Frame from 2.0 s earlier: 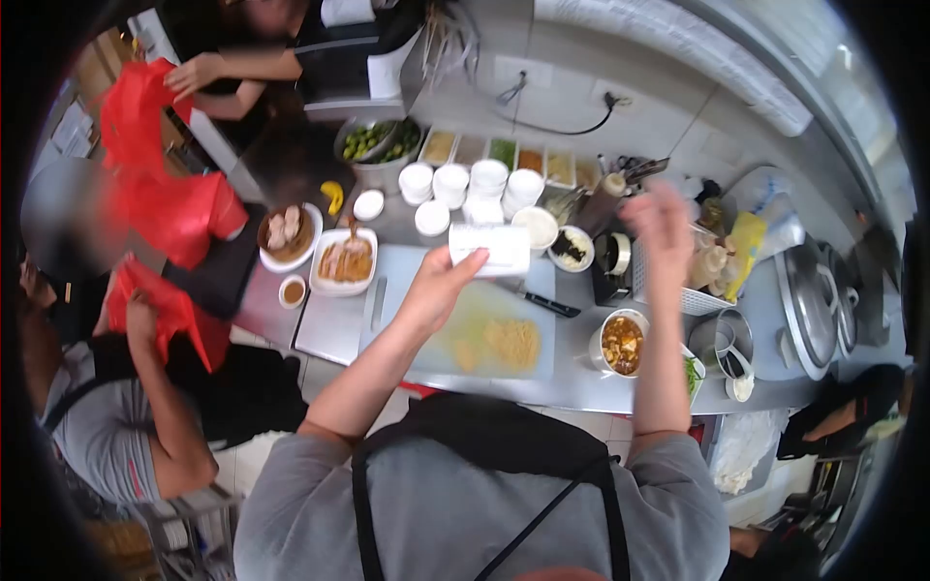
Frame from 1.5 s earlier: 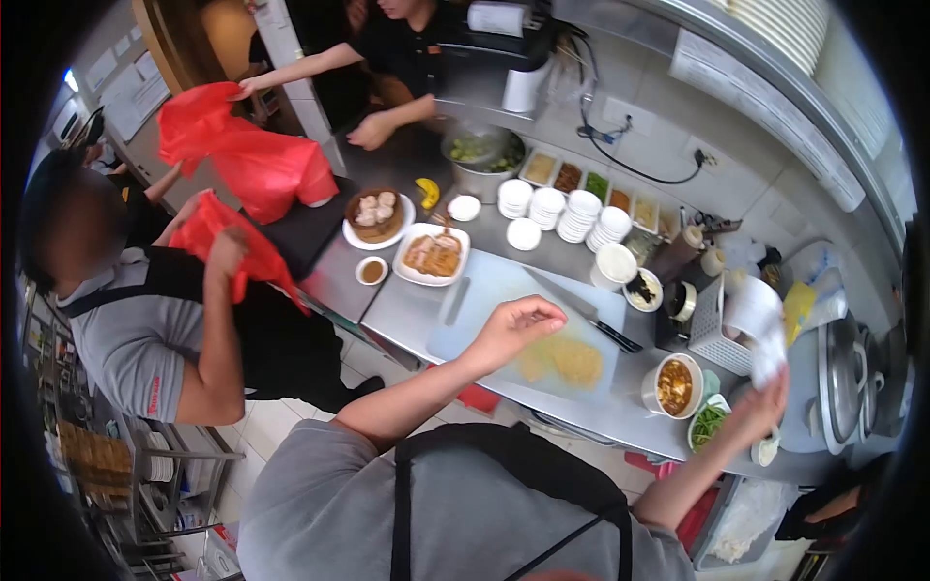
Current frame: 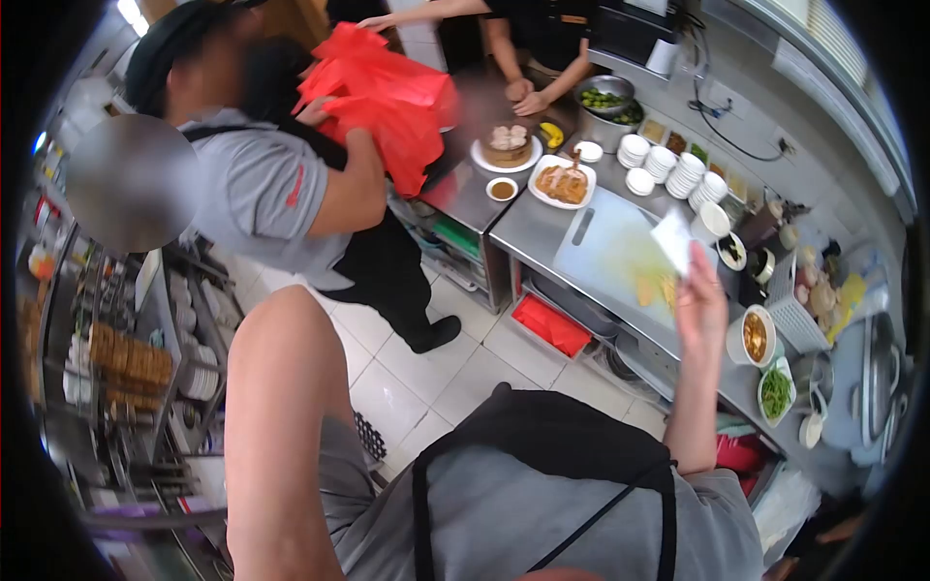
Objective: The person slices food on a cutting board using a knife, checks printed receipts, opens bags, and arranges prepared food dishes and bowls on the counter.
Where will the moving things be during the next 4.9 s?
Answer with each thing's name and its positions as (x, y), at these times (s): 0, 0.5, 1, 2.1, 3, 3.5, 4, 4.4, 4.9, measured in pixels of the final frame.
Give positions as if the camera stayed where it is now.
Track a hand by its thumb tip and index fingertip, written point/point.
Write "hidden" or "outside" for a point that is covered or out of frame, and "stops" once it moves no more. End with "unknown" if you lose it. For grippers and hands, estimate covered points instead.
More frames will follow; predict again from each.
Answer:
white printed order slip: hidden (423, 304) (224, 402) (122, 299) (66, 271) hidden hidden hidden hidden

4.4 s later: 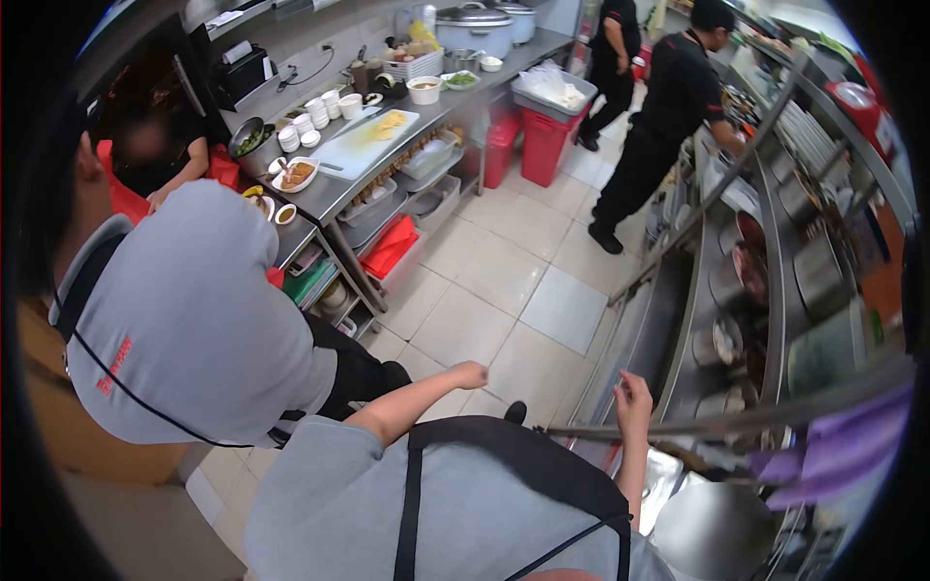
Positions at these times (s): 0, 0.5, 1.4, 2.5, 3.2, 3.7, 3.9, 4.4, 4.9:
white square dish of green beans: (461, 80) (461, 80) (461, 80) (460, 67) (463, 58) (463, 58) (463, 58) (460, 59) (440, 56)
light green cloth: hidden hidden (433, 82) (433, 82) (433, 82) (433, 82) (433, 82) (433, 82) (440, 59)
left hand: (480, 383)/(479, 381) (410, 342)/(406, 346) (435, 131)/(433, 134) (444, 74)/(443, 75) (456, 58)/(456, 59) (457, 74)/(456, 78) (456, 85)/(457, 89) (454, 73)/(453, 74) (430, 69)/(428, 72)
right hand: (617, 389)/(622, 374) (543, 212)/(541, 202) (477, 104)/(474, 101) (470, 78)/(466, 76) (464, 69)/(462, 68) (471, 69)/(469, 68) (471, 71)/(468, 70) (473, 62)/(472, 64) (433, 55)/(432, 56)

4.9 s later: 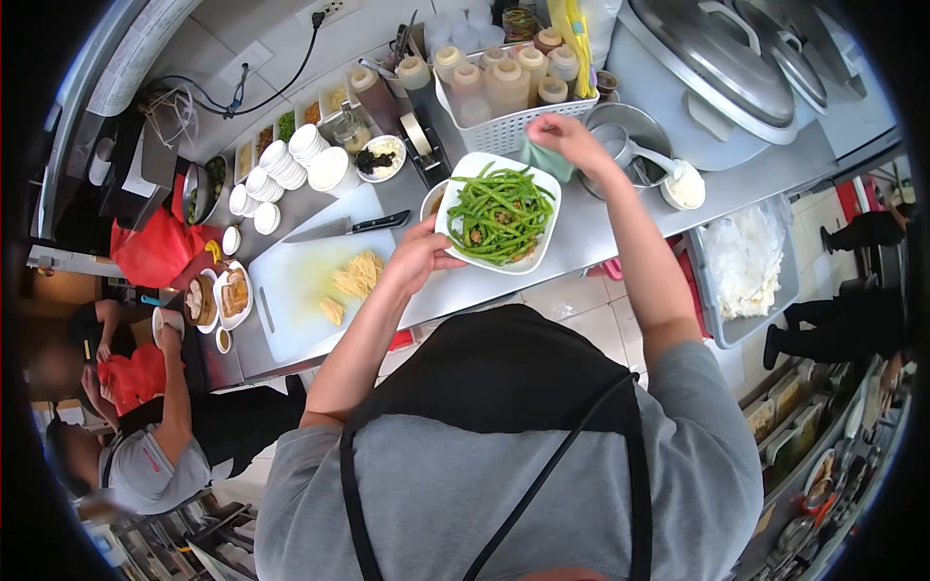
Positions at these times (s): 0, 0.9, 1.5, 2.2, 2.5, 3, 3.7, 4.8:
white square dish of green beans: (498, 214) (505, 190) (526, 169) (419, 174) (392, 200) (386, 202) (445, 204) (574, 266)
light green cloth: (548, 157) (581, 184) (567, 225) (553, 182) (522, 229) (528, 204) (590, 229) (546, 308)
left hand: (453, 239)/(461, 222) (458, 212)/(469, 191) (493, 205)/(491, 187) (391, 230)/(386, 202) (368, 256)/(363, 229) (361, 260)/(357, 232) (412, 246)/(416, 218) (524, 275)/(541, 256)
right hand: (533, 138)/(531, 136) (565, 154)/(569, 151) (578, 191)/(584, 195) (529, 184)/(550, 159) (530, 203)/(521, 192) (535, 193)/(522, 185) (582, 253)/(576, 232) (602, 215)/(570, 204)

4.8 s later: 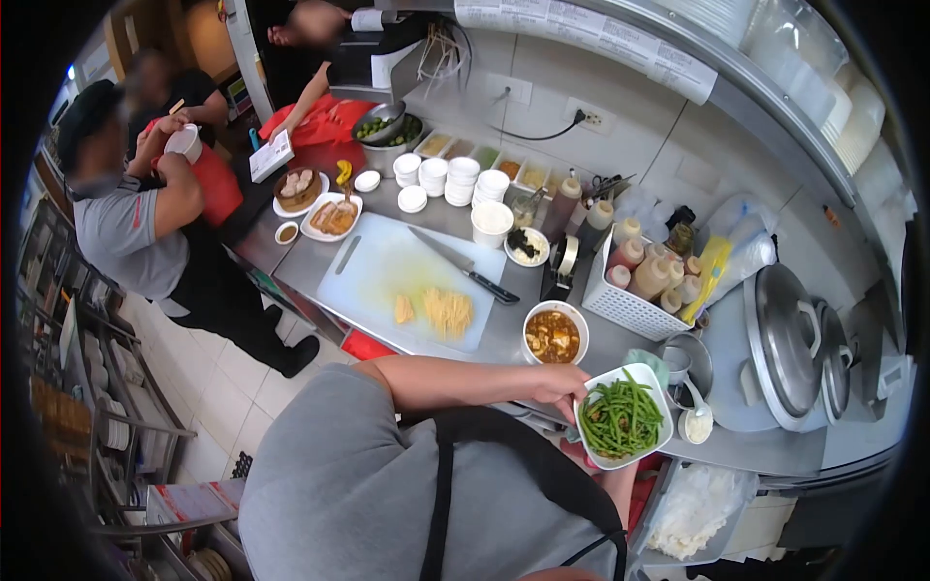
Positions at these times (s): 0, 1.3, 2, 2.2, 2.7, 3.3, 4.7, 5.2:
white square dish of green beans: (623, 417) (339, 266) (297, 258) stops
light green cloth: (573, 434) (610, 388) (623, 384) (625, 384) (578, 399) (512, 425) (608, 386) (608, 386)
left hand: (584, 402)/(600, 398) (333, 301)/(334, 289) (299, 281)/(299, 279) (299, 280)/(301, 281) (355, 313)/(357, 301) (464, 414)/(472, 408) (315, 374)/(314, 373) (308, 372)/(307, 370)
right hand: (652, 400)/(639, 381) (601, 393)/(605, 381) (603, 389)/(604, 378) (609, 385)/(608, 375) (557, 410)/(554, 399) (495, 427)/(502, 416) (535, 434)/(532, 432) (554, 409)/(561, 408)

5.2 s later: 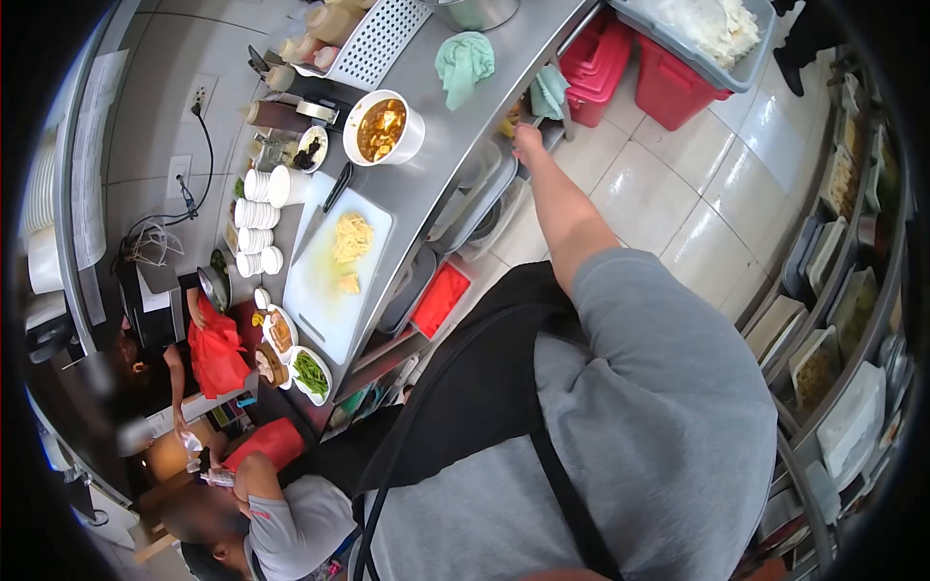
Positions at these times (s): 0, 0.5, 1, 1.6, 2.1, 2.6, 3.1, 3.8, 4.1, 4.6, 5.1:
small white bowl of rice: outside outside outside outside outside outside outside (367, 238) (364, 242) (386, 234) (484, 85)
small yellowish-brown clip: hidden (510, 122) (565, 107) outside outside outside (610, 10) (401, 213) (369, 237) (359, 240) outside
left hand: (410, 391)/(409, 390) (420, 385)/(419, 383) (436, 370)/(435, 368) (458, 362)/(457, 359) (459, 363)/(458, 361) (463, 345)/(459, 346) (454, 236)/(461, 220) (367, 263)/(380, 245) (361, 270)/(374, 254) (377, 258)/(394, 242) (464, 109)/(477, 105)
right hand: (509, 129)/(512, 120) (515, 106)/(506, 106) (571, 99)/(572, 106) outside outside outside outside (410, 204)/(391, 201) (388, 227)/(362, 214) (379, 227)/(372, 216) outside

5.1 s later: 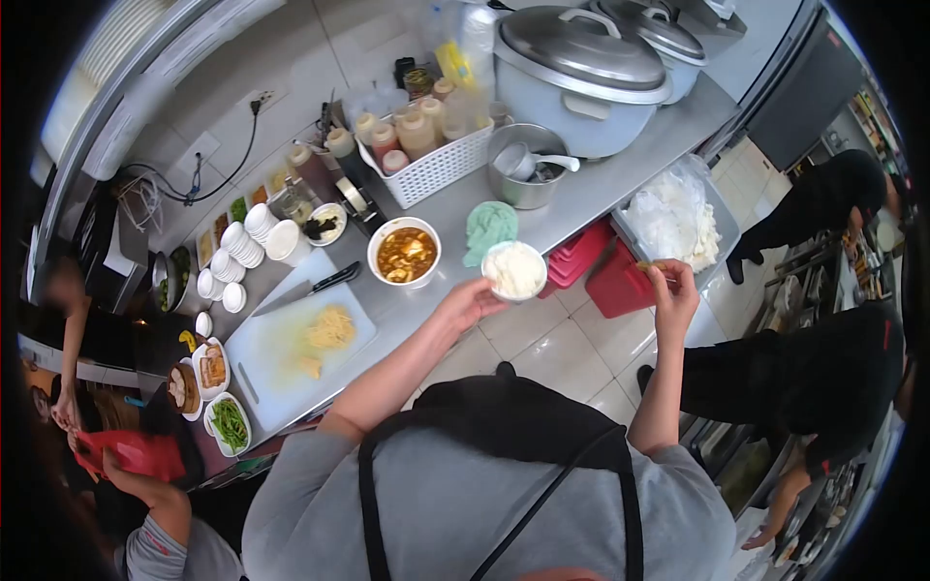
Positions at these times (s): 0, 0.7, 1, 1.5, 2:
small white bowl of rice: (513, 270) (456, 200) stops
small yellowish-brown clip: (645, 267) (573, 215) (440, 239) (212, 379) (176, 348)
left hand: (491, 282)/(497, 279) (470, 229)/(471, 230) (433, 321)/(438, 322) (313, 456)/(312, 458) (362, 540)/(362, 538)
right hand: (656, 269)/(662, 266) (581, 223)/(585, 211) (456, 232)/(452, 219) (213, 369)/(207, 363) (173, 340)/(174, 337)

